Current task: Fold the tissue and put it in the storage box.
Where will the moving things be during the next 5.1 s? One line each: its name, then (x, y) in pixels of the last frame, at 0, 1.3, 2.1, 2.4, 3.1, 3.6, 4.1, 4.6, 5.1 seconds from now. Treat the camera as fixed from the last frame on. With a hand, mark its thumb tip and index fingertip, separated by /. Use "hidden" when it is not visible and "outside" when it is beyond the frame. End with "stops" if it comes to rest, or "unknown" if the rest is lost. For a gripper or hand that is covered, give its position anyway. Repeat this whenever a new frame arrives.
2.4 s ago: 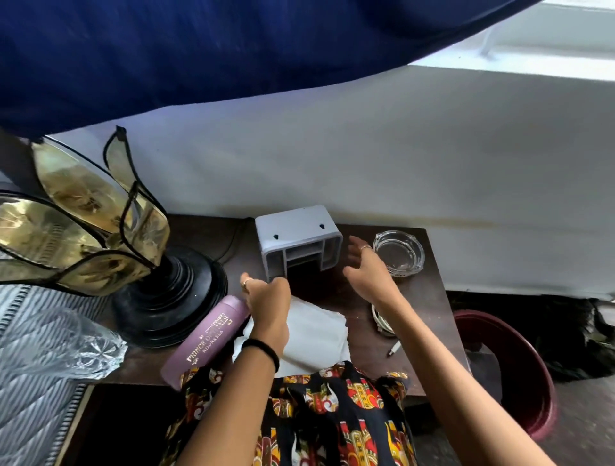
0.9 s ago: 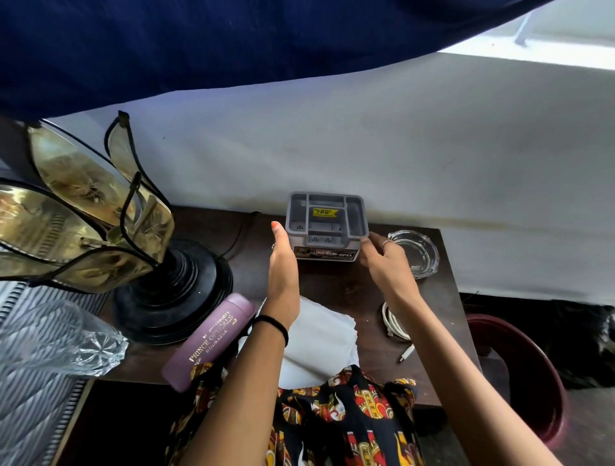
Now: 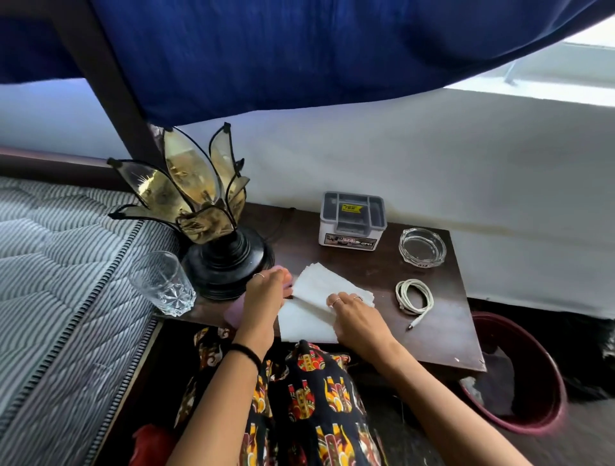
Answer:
white tissue: (329, 287) (333, 266) (408, 191) (397, 197) (379, 201) stops
white tissue: (307, 324) (307, 324) (307, 324) (307, 324) (307, 324) (307, 324) (318, 311) (362, 269) (352, 270)
left hand: (283, 274)/(291, 277) (326, 258)/(319, 247) (323, 248)/(312, 242) (318, 245)/(310, 239) (313, 245)/(308, 241) (286, 249)/(288, 248) (275, 252)/(279, 251) (305, 254)/(304, 267) (315, 251)/(324, 256)
right hand: (341, 317)/(331, 303) (349, 275)/(366, 264) (416, 190)/(419, 193) (410, 192)/(413, 194) (379, 198)/(389, 175) (361, 320)/(383, 322) (352, 326)/(367, 316) (370, 284)/(373, 274) (374, 285)/(368, 274)

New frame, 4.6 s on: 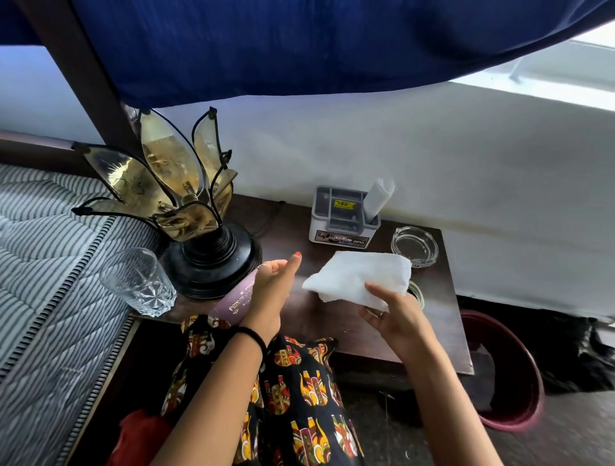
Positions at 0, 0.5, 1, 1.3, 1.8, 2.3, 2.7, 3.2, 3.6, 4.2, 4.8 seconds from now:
white tissue: (358, 277) (349, 279) (349, 283) (353, 283) (351, 279) (363, 279) (368, 286) (367, 269) (356, 249) (350, 182) (344, 180)
left hand: (295, 253)/(294, 266) (306, 250)/(315, 256) (311, 247)/(325, 261) (330, 274)/(325, 276) (325, 277)/(310, 235) (338, 278)/(338, 250) (334, 286)/(337, 261) (339, 273)/(334, 266) (331, 266)/(325, 253) (298, 244)/(299, 247) (291, 244)/(295, 242)
right hand: (363, 286)/(366, 275) (368, 289)/(361, 276) (385, 266)/(363, 268) (373, 282)/(369, 267) (369, 301)/(378, 255) (385, 308)/(383, 274) (389, 305)/(382, 285) (398, 267)/(393, 257) (374, 244)/(374, 235) (357, 174)/(365, 169) (356, 171)/(367, 164)

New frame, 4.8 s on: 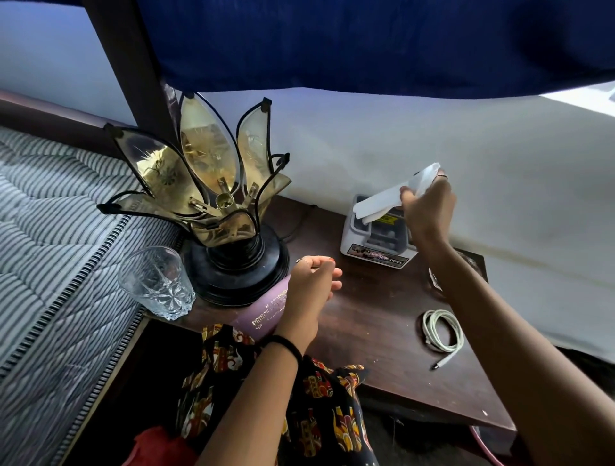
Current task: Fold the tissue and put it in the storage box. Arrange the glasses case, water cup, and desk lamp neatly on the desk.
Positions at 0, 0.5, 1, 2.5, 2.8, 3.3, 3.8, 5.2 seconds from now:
white tissue: (395, 195) (375, 186) (365, 190) (369, 201) stops
purple glasses case: (264, 310) (264, 310) (264, 310) (339, 290) (365, 283) (363, 284) (369, 285) (369, 285)
clear drinking glass: (159, 283) (159, 283) (159, 283) (159, 283) (159, 283) (159, 283) (159, 283) (475, 283)
left hand: (329, 260)/(333, 259) (330, 261)/(335, 259) (326, 262)/(331, 260) (267, 292)/(265, 289) (304, 291)/(305, 291) (290, 295)/(290, 294) (155, 324)/(166, 325) (342, 296)/(350, 293)
right hand: (409, 185)/(422, 179) (376, 185)/(383, 166) (356, 205)/(367, 200) (357, 312)/(356, 274) (375, 305)/(381, 269) (355, 287)/(367, 252) (190, 318)/(204, 266) (463, 291)/(494, 264)

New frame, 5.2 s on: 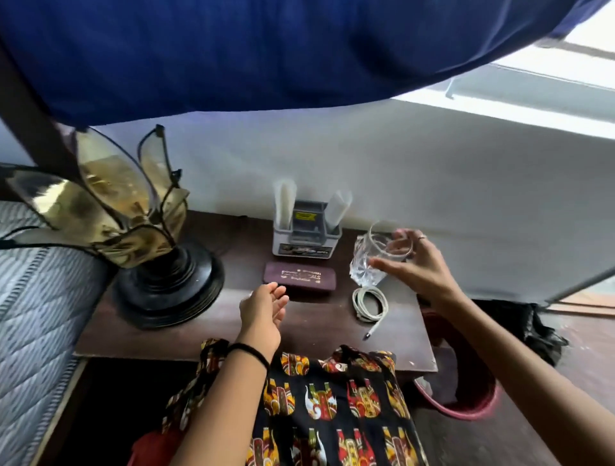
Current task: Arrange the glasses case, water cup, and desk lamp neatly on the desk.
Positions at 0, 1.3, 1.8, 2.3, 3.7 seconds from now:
clear drinking glass: (379, 255) (385, 240) stops
lotus-shaped desk lamp with black base: (130, 235) (130, 235) (130, 235) (134, 237) (172, 201)
left hand: (273, 291)/(280, 286) (271, 283)/(277, 279) (175, 280)/(111, 278) (179, 253)/(143, 246) (202, 217)/(167, 218)
right hand: (368, 263)/(390, 236) (374, 243)/(404, 221) (259, 292)/(271, 259) (203, 317)/(192, 275) (221, 287)/(210, 250)

